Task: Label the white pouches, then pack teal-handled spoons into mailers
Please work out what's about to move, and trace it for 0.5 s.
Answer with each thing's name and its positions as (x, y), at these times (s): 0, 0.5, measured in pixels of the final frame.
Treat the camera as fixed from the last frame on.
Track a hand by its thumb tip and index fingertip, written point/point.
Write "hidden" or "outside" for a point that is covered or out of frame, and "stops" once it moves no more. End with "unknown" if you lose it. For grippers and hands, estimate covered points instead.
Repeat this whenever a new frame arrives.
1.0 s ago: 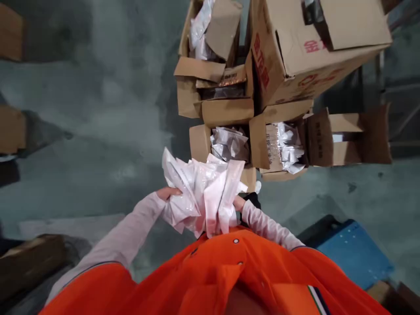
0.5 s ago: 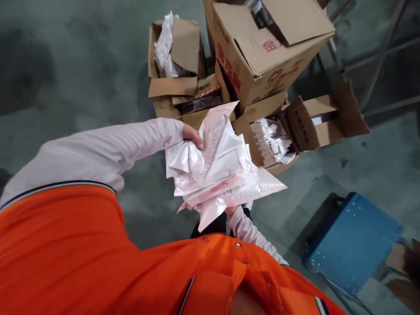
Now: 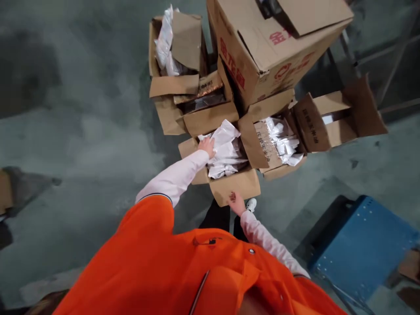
left hand: (212, 148)/(211, 134) (224, 154)/(226, 144)

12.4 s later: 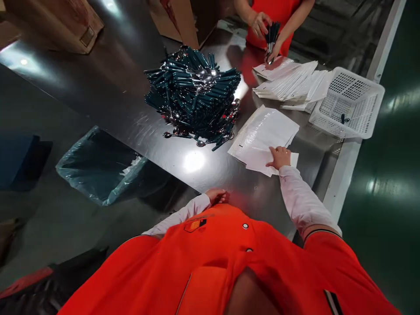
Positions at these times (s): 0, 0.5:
stack of white mailers: (264, 138) (253, 134)
left hand: (227, 190)/(224, 192) (183, 177)/(181, 178)
right hand: (264, 163)/(269, 148) (283, 167)/(278, 163)

